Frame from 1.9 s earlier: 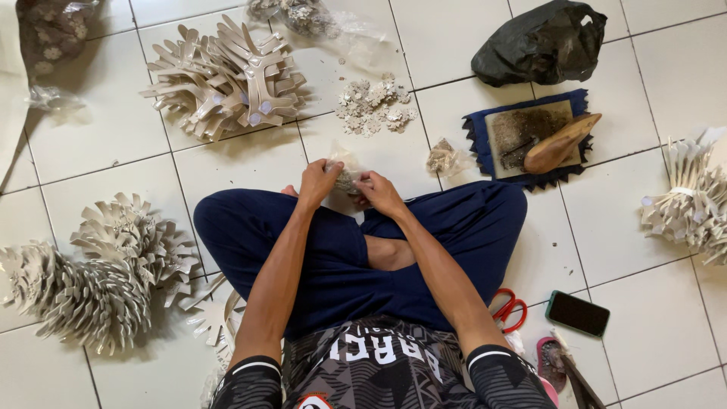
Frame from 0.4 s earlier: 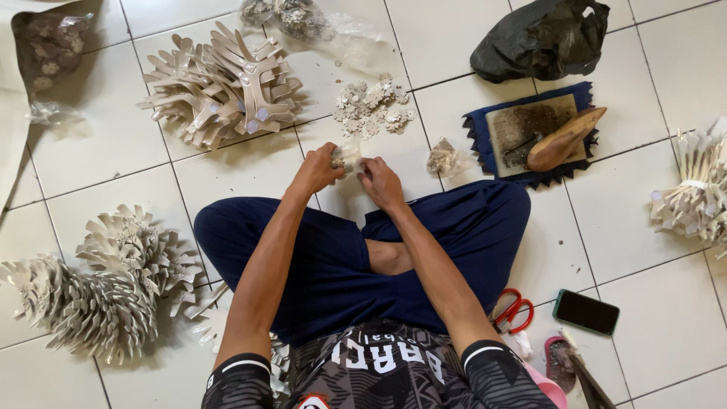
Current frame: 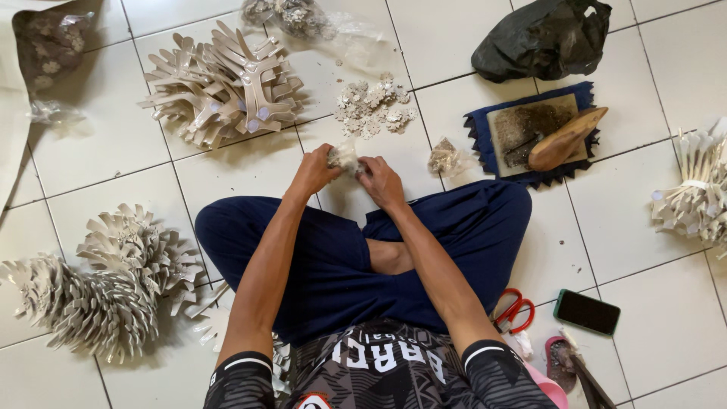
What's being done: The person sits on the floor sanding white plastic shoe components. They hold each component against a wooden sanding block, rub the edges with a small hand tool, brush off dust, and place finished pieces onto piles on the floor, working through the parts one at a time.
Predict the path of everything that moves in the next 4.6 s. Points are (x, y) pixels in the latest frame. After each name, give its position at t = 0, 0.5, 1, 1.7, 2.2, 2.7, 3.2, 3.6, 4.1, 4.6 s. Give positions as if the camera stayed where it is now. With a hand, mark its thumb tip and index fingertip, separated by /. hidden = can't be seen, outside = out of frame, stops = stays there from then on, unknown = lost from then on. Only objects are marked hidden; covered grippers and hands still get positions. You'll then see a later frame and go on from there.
small clear bag of silver rivets: (344, 158) (339, 158) (313, 159) (328, 155) (331, 155) (323, 149) (322, 148) (319, 150) (322, 151) (325, 150)
small clear bag of brownish rivets: (448, 159) (448, 159) (451, 160) (441, 149) (434, 150) stops
left hand: (348, 167)/(338, 146) (341, 164)/(332, 142) (368, 154)/(360, 126) (450, 147)/(439, 138) (334, 158)/(330, 144) (332, 161)/(310, 135) (321, 154)/(310, 130) (327, 160)/(310, 137) (340, 167)/(312, 155) (333, 168)/(314, 154)
right hand: (351, 171)/(354, 154) (353, 171)/(358, 152) (459, 160)/(472, 137) (444, 156)/(445, 140) (433, 160)/(442, 141) (423, 151)/(433, 128) (412, 165)/(432, 123) (419, 158)/(430, 135) stops

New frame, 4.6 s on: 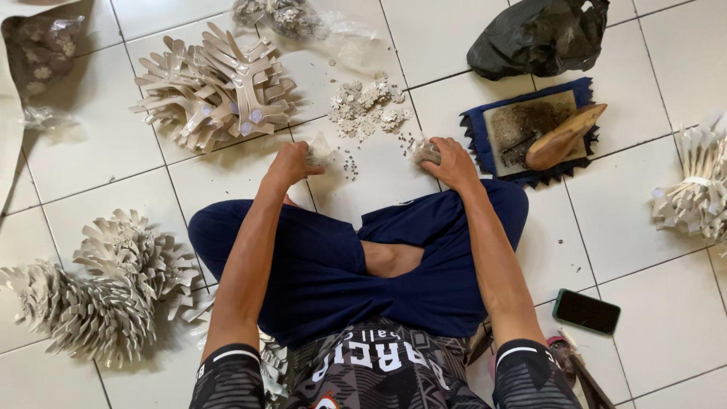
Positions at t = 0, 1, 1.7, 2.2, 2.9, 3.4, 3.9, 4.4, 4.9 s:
small clear bag of silver rivets: (319, 152) (321, 155) (305, 156) stops
beige Y-shaped sandal strap: hidden hidden (244, 91) (238, 50) (348, 204) (353, 235) (361, 249) (359, 231) (324, 192)
left hand: (326, 171)/(307, 158) (323, 162)/(312, 155) (293, 119)/(267, 105) (243, 62)/(219, 52) (337, 194)/(341, 186) (342, 228)/(350, 209) (355, 254)/(355, 235) (360, 234)/(356, 209) (328, 149)/(334, 144)
right hand: (417, 162)/(427, 135) (339, 168)/(342, 147) (347, 136)/(351, 133) (354, 127)/(358, 129) (348, 173)/(344, 165) (368, 232)/(366, 225) (366, 246)/(369, 239) (363, 221)/(371, 211) (373, 106)/(380, 91)

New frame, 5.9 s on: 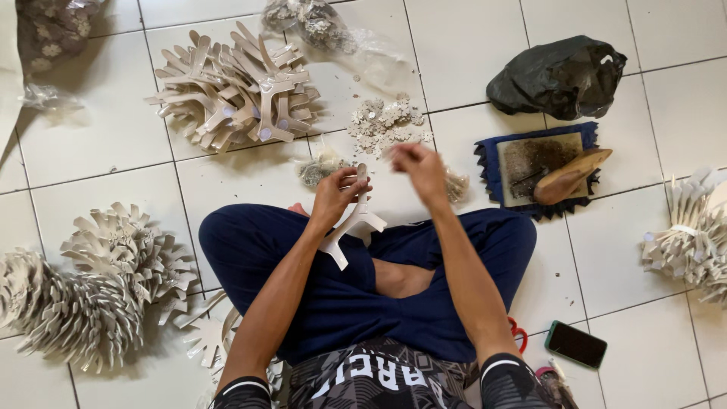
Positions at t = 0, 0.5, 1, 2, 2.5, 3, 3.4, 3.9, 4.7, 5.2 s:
beige Y-shaped sandal strap: (357, 217) (361, 218) (359, 218) (352, 197) (363, 202) (369, 200) (372, 200) (379, 207) (365, 202) (381, 210)
left hand: (365, 179)/(363, 169) (363, 177)/(369, 175) (362, 175)/(367, 172) (365, 156)/(367, 147) (373, 168)/(372, 157) (377, 164)/(380, 160) (381, 162)/(382, 159) (387, 175)/(390, 170) (374, 161)/(376, 157) (392, 174)/(392, 171)
right hand: (395, 150)/(392, 146) (370, 175)/(371, 171) (369, 173)/(370, 170) (412, 148)/(416, 146) (382, 162)/(382, 160) (385, 161)/(387, 159) (388, 163)/(392, 159) (395, 175)/(396, 176) (418, 156)/(419, 157) (410, 176)/(410, 171)

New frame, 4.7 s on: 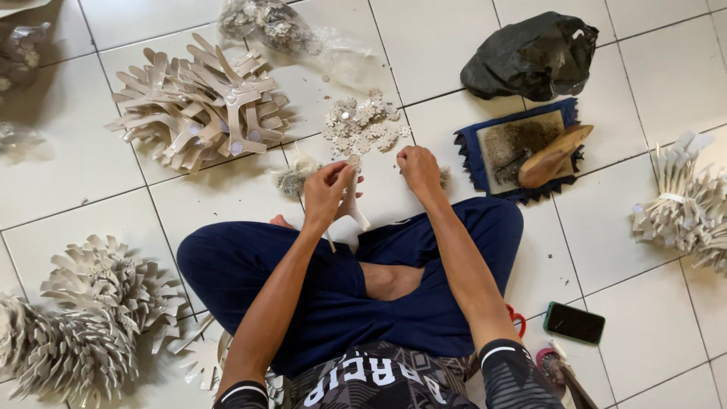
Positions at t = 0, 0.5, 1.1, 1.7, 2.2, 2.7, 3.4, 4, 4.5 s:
beige Y-shaped sandal strap: (350, 204) (366, 211) (373, 222) (372, 221) (348, 211) (370, 183) (442, 46) stops
left hand: (349, 167)/(351, 162) (368, 180)/(368, 176) (379, 199)/(379, 189) (380, 203)/(381, 191) (355, 175)/(363, 175) (335, 158)/(337, 154) (327, 169)/(326, 165) (208, 57)/(187, 39) (229, 40)/(203, 43)
right hand: (396, 154)/(398, 155) (387, 180)/(386, 175) (389, 198)/(389, 190) (391, 200)/(393, 195) (407, 184)/(396, 175) (375, 195)/(374, 188) (439, 153)/(449, 144) (394, 166)/(397, 156) (394, 164)/(396, 154)

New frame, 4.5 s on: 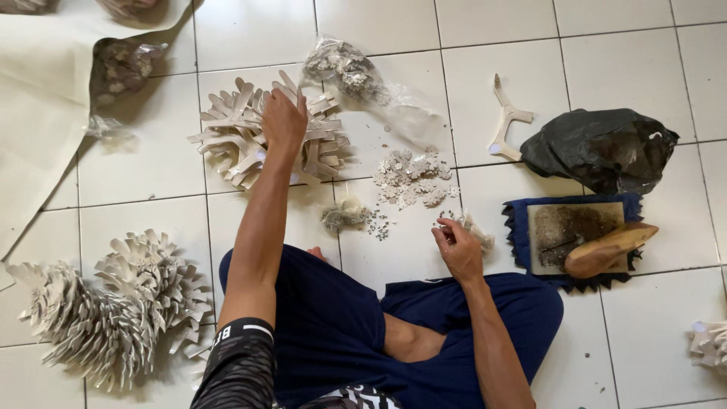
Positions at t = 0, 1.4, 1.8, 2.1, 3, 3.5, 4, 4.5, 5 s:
beige Y-shaped sandal strap: (291, 95) (360, 286) (365, 284) (366, 290) (371, 295) (369, 277) (386, 275) (390, 287) (374, 279)
left hand: (305, 90)/(281, 90) (364, 247)/(370, 237) (368, 248)/(376, 236) (372, 253)/(380, 241) (379, 257)/(385, 246) (377, 235)/(385, 228) (399, 244)/(400, 238) (403, 256)/(409, 248) (381, 247)/(384, 236)
right hand: (435, 231)/(440, 221) (388, 222)/(395, 214) (387, 228)/(386, 224) (380, 249)/(378, 243) (388, 247)/(394, 239) (426, 208)/(435, 198) (417, 247)/(416, 237) (416, 257)/(416, 252) (425, 267)/(429, 260)

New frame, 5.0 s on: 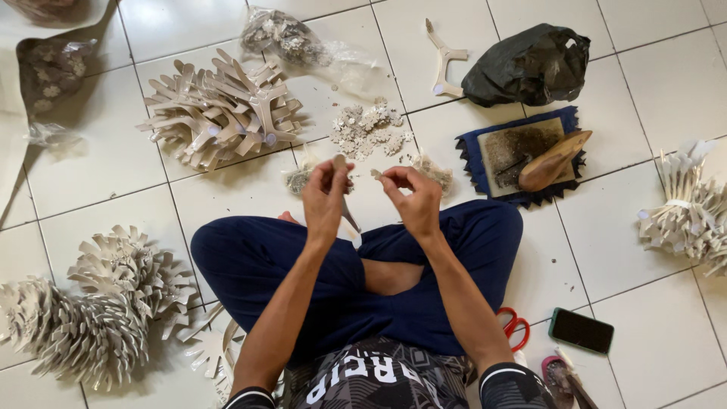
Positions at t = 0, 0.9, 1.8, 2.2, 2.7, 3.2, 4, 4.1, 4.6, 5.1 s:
beige Y-shaped sandal strap: (342, 202) (364, 219) (363, 221) (311, 235) (342, 234) (342, 236) (332, 229) (338, 225) (350, 224) (355, 230)
left hand: (342, 169)/(344, 162) (372, 191)/(376, 181) (365, 188)/(367, 185) (312, 185)/(310, 180) (341, 197)/(344, 193) (347, 203)/(349, 198) (322, 183)/(328, 183) (329, 181)/(335, 179) (350, 185)/(355, 186) (356, 195)/(363, 192)
right hand: (384, 178)/(387, 173) (381, 185)/(380, 183) (374, 189)/(377, 188) (363, 182)/(366, 176) (364, 185)/(365, 183) (354, 199)/(357, 196) (395, 167)/(399, 159) (396, 168)/(398, 161) (371, 173)/(372, 172) (370, 199)/(368, 193)

